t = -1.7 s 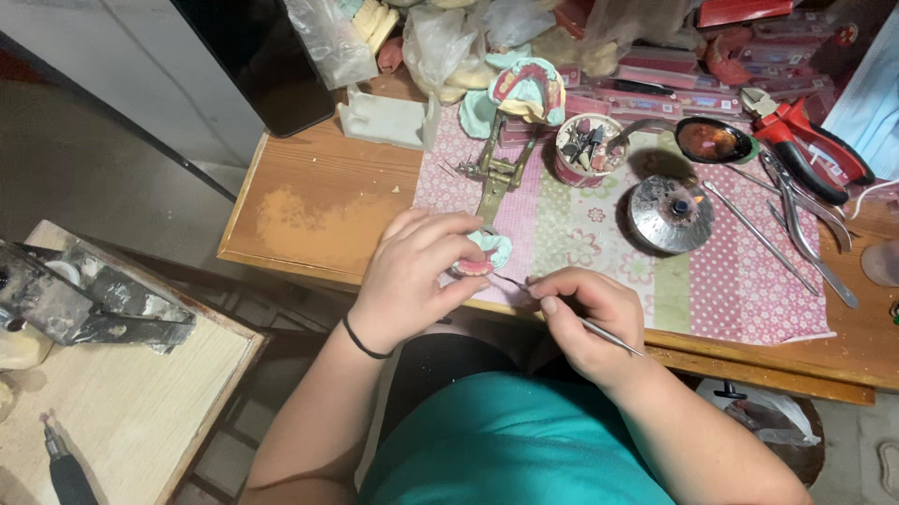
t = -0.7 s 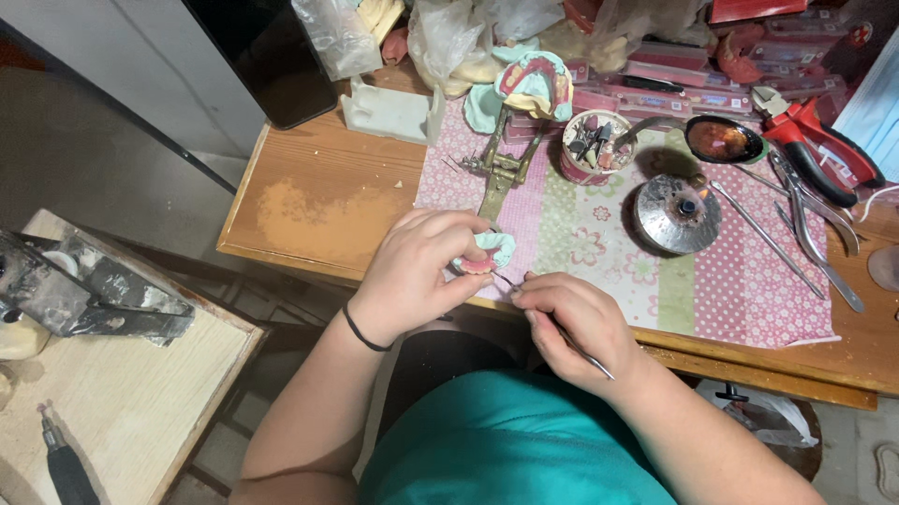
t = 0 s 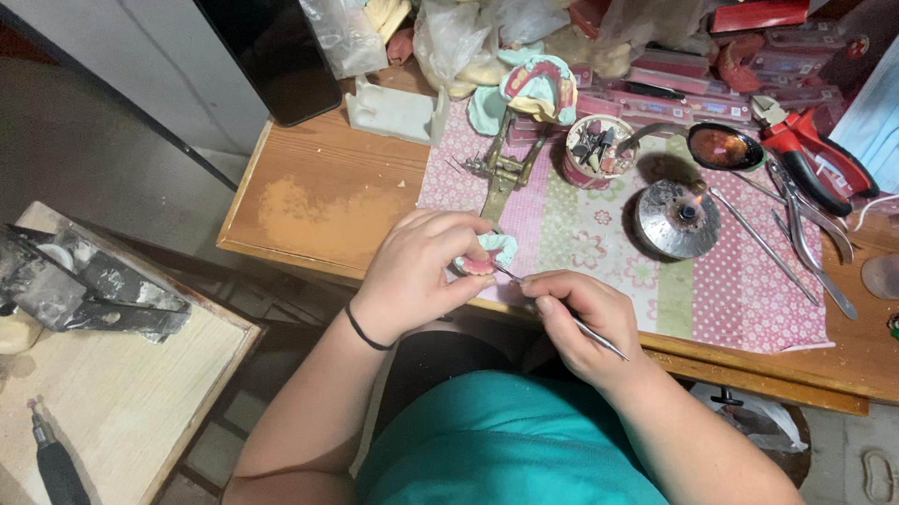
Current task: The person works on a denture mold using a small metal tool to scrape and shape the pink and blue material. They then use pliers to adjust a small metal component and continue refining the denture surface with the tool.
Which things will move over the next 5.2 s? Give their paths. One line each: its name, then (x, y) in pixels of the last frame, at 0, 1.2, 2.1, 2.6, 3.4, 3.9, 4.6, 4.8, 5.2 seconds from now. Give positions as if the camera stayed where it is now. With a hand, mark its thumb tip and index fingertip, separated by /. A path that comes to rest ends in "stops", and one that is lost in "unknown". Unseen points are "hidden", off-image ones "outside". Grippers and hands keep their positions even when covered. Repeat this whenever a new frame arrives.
thin metal wax carver: (562, 310) (526, 328) (526, 319) (536, 331) (547, 332) (544, 331) (573, 333) (561, 283) (522, 270)
left hand: (488, 278)/(478, 262) (487, 280)/(479, 261) (489, 282)/(477, 262) (487, 281)/(477, 260) (488, 281)/(476, 261) (486, 281)/(478, 260) (486, 283)/(475, 258) (484, 286)/(463, 254) (479, 283)/(460, 252)
right hand: (545, 295)/(530, 295) (506, 325)/(506, 312) (513, 324)/(508, 310) (515, 325)/(508, 315) (526, 324)/(514, 313) (523, 324)/(512, 310) (541, 318)/(525, 305) (513, 275)/(519, 261) (491, 255)/(500, 255)

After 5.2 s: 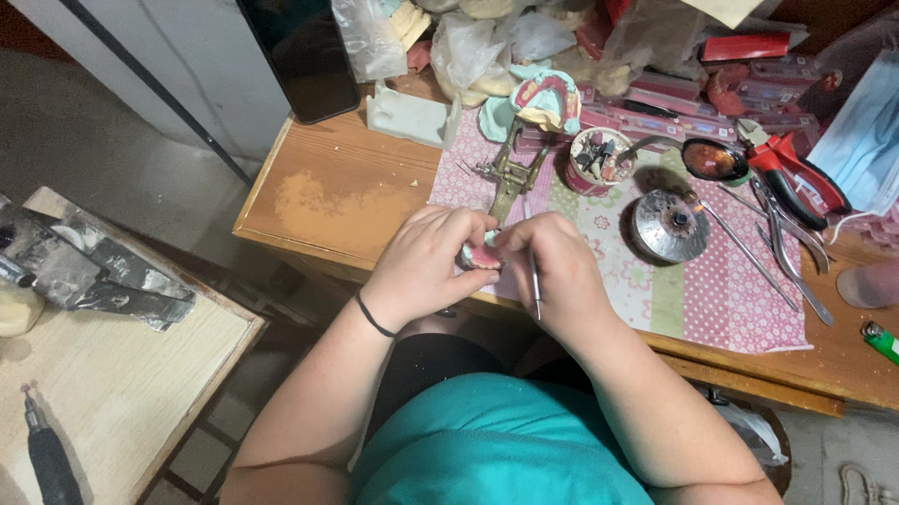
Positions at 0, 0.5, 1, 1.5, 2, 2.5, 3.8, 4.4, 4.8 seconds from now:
pink and blue denture mold on a hinged articulator: (483, 252) (494, 250) (490, 249) (489, 247) (507, 249) (542, 250) (543, 249) (541, 248) (530, 253)
thin metal wax carver: (532, 262) (852, 172) (882, 176) (728, 263) (743, 271) stops
plastic torch bottle with pink liquid: (871, 285) (871, 285) (871, 285) (871, 285) (871, 285) outside (603, 288) (603, 289) (841, 268)
left hand: (490, 275)/(475, 244) (496, 274)/(478, 254) (487, 280)/(485, 242) (475, 274)/(519, 228) (499, 281)/(543, 234) (538, 276)/(575, 225) (547, 284)/(575, 217) (542, 287)/(573, 220) (535, 297)/(566, 232)
right hand: (503, 249)/(512, 248) (798, 134)/(838, 143) (836, 175)/(865, 141) (742, 274)/(739, 263) (867, 279)/(887, 280) (856, 275)/outside (577, 312)/(614, 266) (586, 314)/(623, 267) (827, 274)/(897, 261)

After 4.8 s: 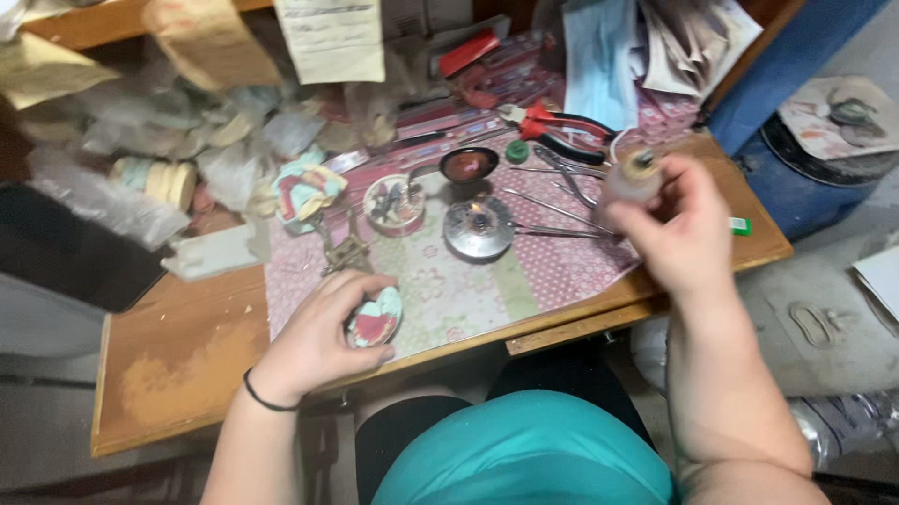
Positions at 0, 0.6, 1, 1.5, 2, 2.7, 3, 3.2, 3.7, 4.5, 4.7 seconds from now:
plastic torch bottle with pink liquid: (632, 185) (686, 173) stops
flat-handled metal scalpel: (602, 212) (602, 212) (602, 212) (589, 207) (602, 197) (405, 298) (389, 313) (385, 321) stops
right hand: (610, 204)/(647, 168) (670, 191)/(684, 197) (588, 197)/(581, 192) (619, 219)/(610, 205) (623, 207)/(624, 183) (432, 300)/(431, 292) (421, 313)/(426, 309) (407, 329)/(434, 318) (410, 325)/(437, 313) (401, 326)/(441, 320) (394, 326)/(440, 328)

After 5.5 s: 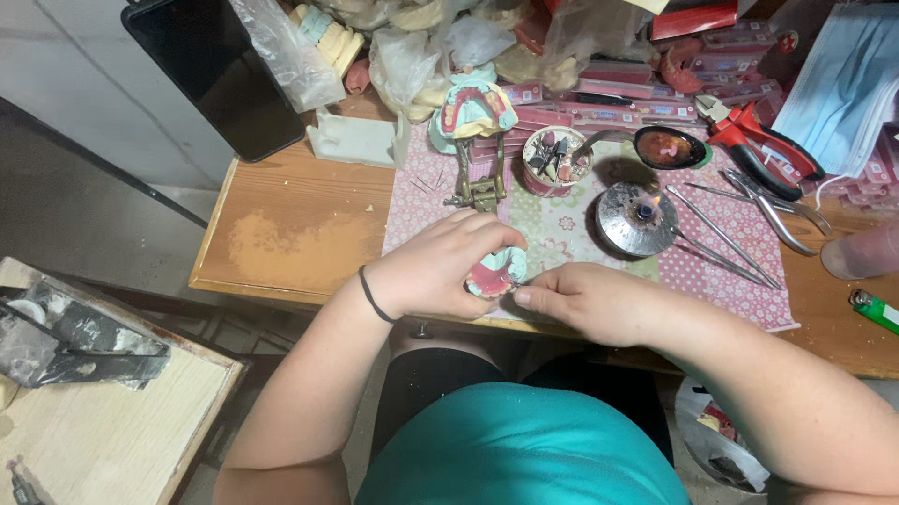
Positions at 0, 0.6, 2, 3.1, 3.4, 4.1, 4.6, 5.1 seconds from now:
pink and blue denture mold on a hinged articulator: (496, 274) (490, 273) (494, 272) (494, 273) (495, 273) (477, 275) stops
flat-handled metal scalpel: (523, 288) (528, 282) (516, 275) (522, 277) (522, 278) (743, 284) (726, 282) (722, 254)
right hand: (522, 287)/(539, 322) (521, 292)/(559, 291) (528, 275)/(530, 316) (510, 282)/(556, 294) (513, 283)/(554, 297) (735, 275)/(783, 326) (756, 295)/(747, 283) (744, 271)/(755, 276)

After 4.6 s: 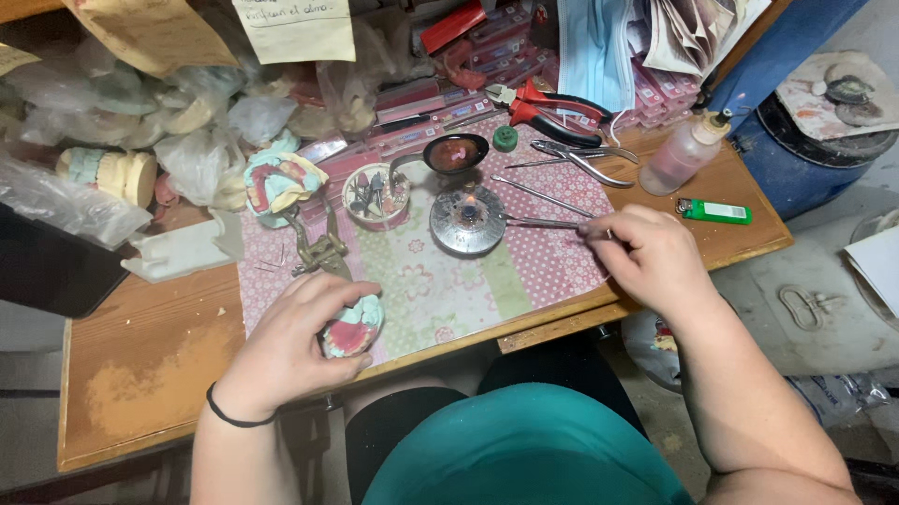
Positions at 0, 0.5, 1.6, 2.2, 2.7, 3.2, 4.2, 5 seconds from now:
pink and blue denture mold on a hinged articulator: (351, 328) (351, 330) (333, 314) (328, 318) (350, 333) (323, 336) (313, 340) (313, 340)
flat-handled metal scalpel: (597, 229) (606, 204) stops
left hand: (363, 355)/(376, 294) (363, 352)/(377, 294) (352, 349)/(358, 277) (348, 354)/(351, 276) (378, 353)/(370, 298) (348, 354)/(347, 304) (256, 299)/(268, 286) (264, 321)/(277, 315)
right hand: (597, 241)/(586, 234) (577, 226)/(588, 226) (816, 291)/(819, 294) (827, 267)/(807, 294) (626, 210)/(621, 202) (551, 161)/(556, 155) (563, 150)/(574, 148) (562, 149)/(572, 149)

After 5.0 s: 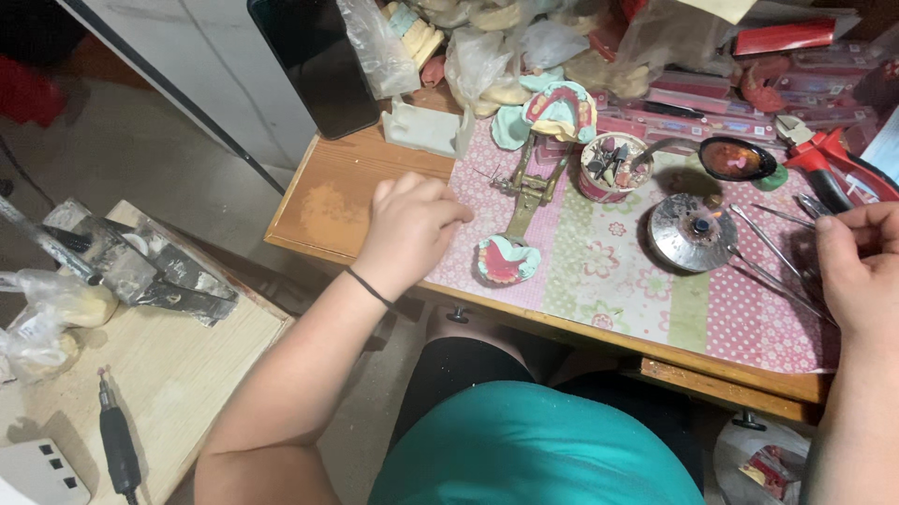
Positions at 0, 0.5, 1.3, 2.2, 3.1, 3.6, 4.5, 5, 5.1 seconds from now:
silver dental pliers: (812, 209) (812, 209) (812, 209) (834, 220) (665, 280) (673, 257) (613, 299) stops
small piece of metal wire: hidden hidden hidden (507, 277) (626, 323) (624, 287) (617, 285) (625, 288) (625, 287)
left hand: (459, 220)/(470, 222) (440, 231)/(460, 224) (456, 303)/(458, 291) (503, 282)/(498, 282) (638, 338)/(629, 322) (627, 313)/(633, 260) (620, 294)/(612, 285) (631, 300)/(626, 292) (632, 300)/(627, 293)
right hand: (826, 219)/(839, 225) (825, 223)/(837, 224) (839, 222)/(850, 230) (879, 254)/(868, 253) (625, 334)/(630, 312) (633, 293)/(646, 285) (612, 310)/(599, 310) (618, 307)/(610, 317) (619, 308)/(609, 317)

